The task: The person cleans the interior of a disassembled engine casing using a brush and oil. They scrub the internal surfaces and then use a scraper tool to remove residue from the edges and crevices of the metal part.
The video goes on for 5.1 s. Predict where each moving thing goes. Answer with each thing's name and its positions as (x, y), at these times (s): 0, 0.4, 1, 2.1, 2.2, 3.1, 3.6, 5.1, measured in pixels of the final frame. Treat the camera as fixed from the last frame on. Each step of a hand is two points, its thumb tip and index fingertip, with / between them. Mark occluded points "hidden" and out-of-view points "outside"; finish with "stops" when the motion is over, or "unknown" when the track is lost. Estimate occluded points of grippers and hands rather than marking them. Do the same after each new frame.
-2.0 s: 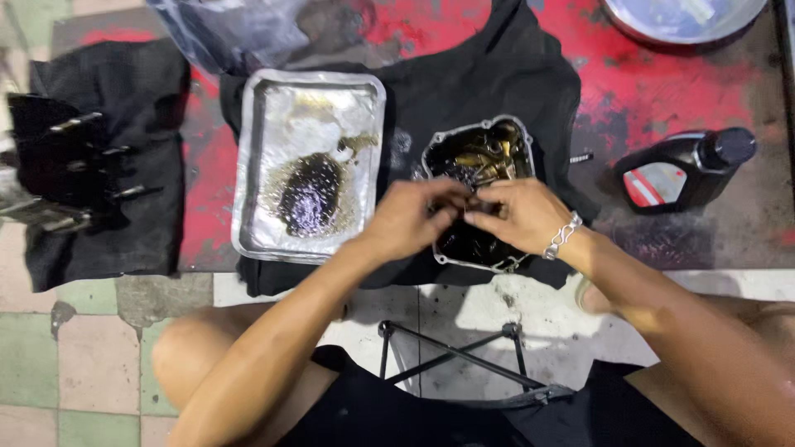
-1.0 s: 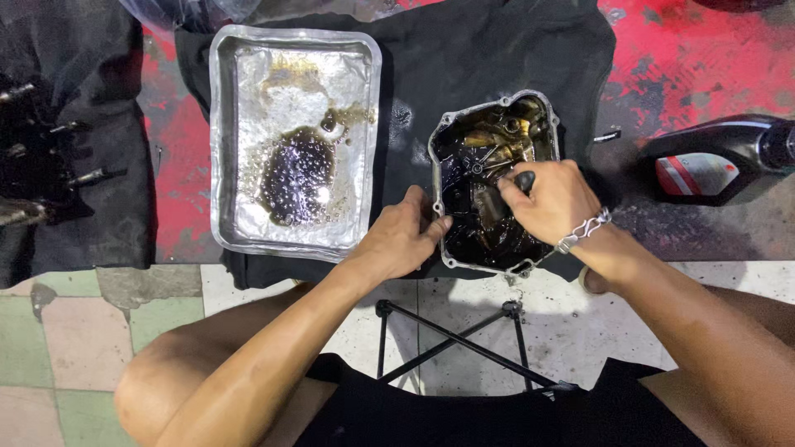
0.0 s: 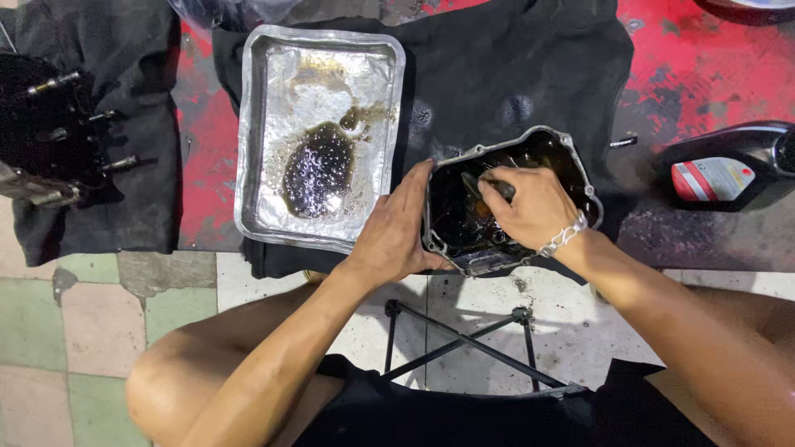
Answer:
oily metal engine casing: (509, 201) (504, 201) (503, 200) (499, 205) (499, 203) (495, 204) (494, 208) (489, 202)
black-handled cleaning brush: (489, 189) (487, 188) (475, 192) (478, 195) (484, 202) (490, 215) (502, 226) (463, 190)
left hand: (449, 271)/(427, 159) (446, 270)/(426, 159) (445, 269)/(426, 157) (442, 269)/(429, 156) (440, 270)/(428, 156) (436, 268)/(427, 153) stops
right hand: (483, 180)/(487, 175) (480, 189)/(484, 178) (475, 200)/(477, 189) (473, 201)/(479, 197) (479, 207)/(486, 207) (490, 224)/(493, 212) (502, 230)/(506, 221) (455, 194)/(459, 183)

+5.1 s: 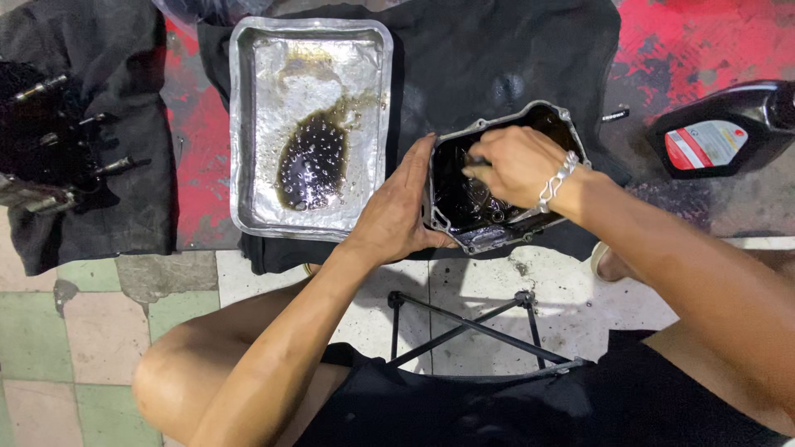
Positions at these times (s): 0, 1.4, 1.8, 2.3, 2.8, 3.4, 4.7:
black-handled cleaning brush: (477, 168) (477, 166) (475, 161) (482, 168) (484, 155) (465, 195) (467, 213)
left hand: (453, 251)/(429, 133) (452, 249)/(424, 132) (452, 249)/(422, 131) (448, 248)/(424, 128) (447, 251)/(426, 130) (447, 255)/(425, 131) (457, 223)/(447, 209)
right hand: (469, 173)/(473, 161) (461, 178)/(458, 162) (464, 171)/(458, 159) (465, 177)/(464, 165) (461, 160)/(467, 153) (449, 201)/(443, 190) (565, 150)/(567, 130)

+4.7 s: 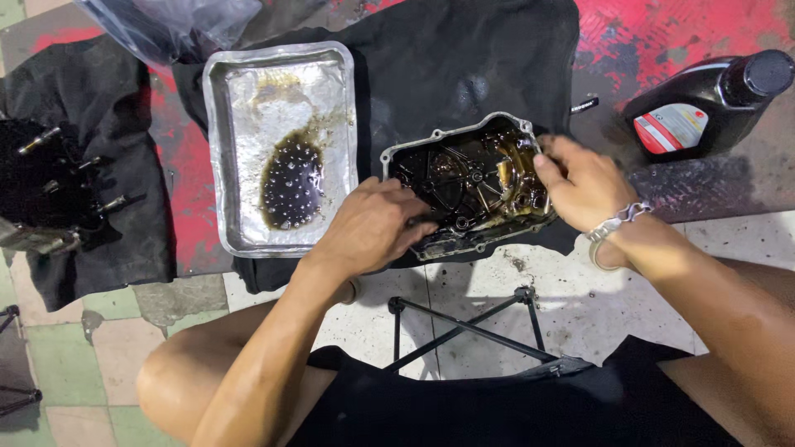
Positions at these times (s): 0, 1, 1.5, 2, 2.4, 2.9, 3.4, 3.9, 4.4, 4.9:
oily metal engine casing: (470, 186) (456, 189) (457, 187) (455, 176) (445, 171) (446, 162) (437, 164) (434, 168) (448, 174) (466, 160)
black-handled cleaning brush: (417, 221) (425, 204) (415, 178) (413, 156) stops
left hand: (428, 228)/(420, 215) (426, 216)/(423, 207) (433, 196)/(420, 185) (417, 199)/(404, 203) (412, 220)/(413, 215) (414, 215)/(412, 208) (413, 223)/(411, 214) (414, 224)/(410, 216) (387, 211)/(391, 200) (392, 217)/(381, 205)
right hand: (537, 155)/(542, 135) (528, 183)/(524, 158) (528, 187)/(525, 166) (455, 279)/(461, 264) (447, 244)/(438, 241) (447, 230)/(436, 239) (444, 233)/(434, 239) (442, 235)/(435, 242) (452, 248)/(445, 256) (433, 249)/(432, 216)

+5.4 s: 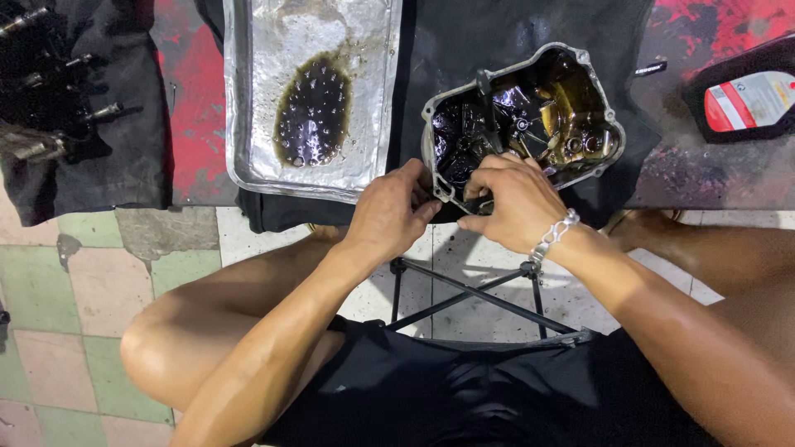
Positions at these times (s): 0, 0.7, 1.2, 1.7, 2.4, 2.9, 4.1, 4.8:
oily metal engine casing: (522, 128) (529, 130) (540, 267) stops
small dark rag: hidden hidden hidden hidden hidden hidden (540, 297) (535, 317)
left hand: (438, 206)/(425, 189) (443, 212)/(431, 195) (422, 160)/(427, 151) (418, 221)/(489, 226) (439, 324)/(460, 321) (456, 284)/(434, 256) (529, 286)/(544, 284) (527, 323)/(516, 302)
right hand: (461, 228)/(472, 202) (473, 226)/(482, 207) (498, 173)/(483, 150) (729, 240)/(557, 233) (710, 315)/(640, 294) (530, 232)/(521, 220) (550, 306)/(548, 299) (528, 299)/(527, 303)

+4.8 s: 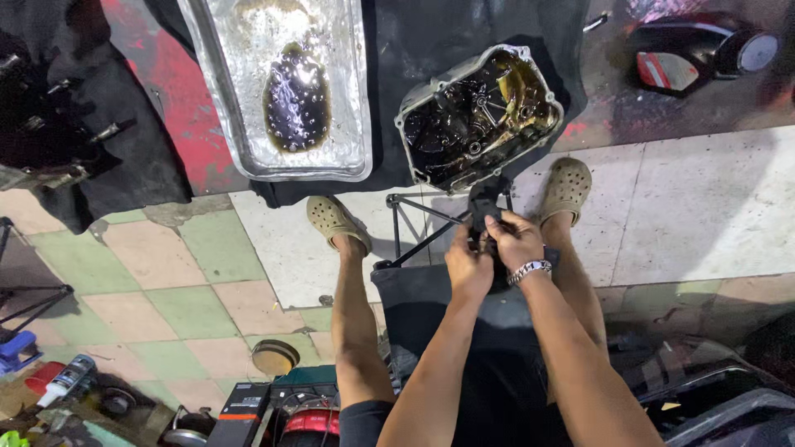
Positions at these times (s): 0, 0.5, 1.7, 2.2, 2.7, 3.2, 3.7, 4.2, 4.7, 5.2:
small dark rag: (487, 217) (490, 215) (400, 307) hidden hidden hidden hidden hidden hidden hidden
left hand: (483, 238)/(474, 218) (483, 234)/(470, 245) outside/(463, 432) (194, 382)/(190, 377) outside outside outside outside outside unknown
right hand: (486, 218)/(486, 224) (489, 219)/(506, 226) (514, 188)/(521, 178) (306, 307)/(309, 287) (120, 247)/(123, 232) outside outside outside outside unknown

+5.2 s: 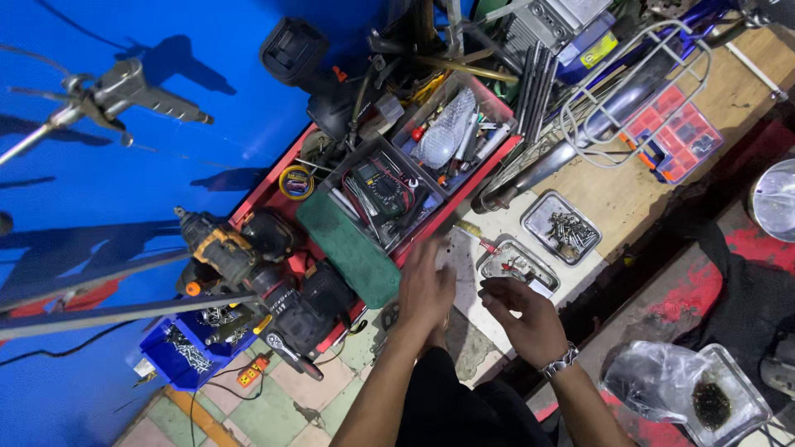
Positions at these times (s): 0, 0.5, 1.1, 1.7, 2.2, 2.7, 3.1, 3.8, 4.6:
red and black long-nose pliers: hidden (442, 156) (457, 146) (441, 191) (161, 176) (294, 72) (335, 51) (369, 32) outside
left hand: (452, 262)/(445, 246) (424, 165)/(416, 151) (450, 150)/(437, 141) (435, 222)/(435, 230) (280, 277)/(268, 274) (293, 158)/(301, 143) (306, 125)/(337, 138) outside outside
right hand: (486, 301)/(485, 285) (499, 293)/(500, 283) (497, 287)/(493, 273) (494, 230)/(483, 233) (333, 217)/(327, 218) (347, 177)/(334, 136) (402, 92)/(407, 140) (435, 50)/(435, 100) outside

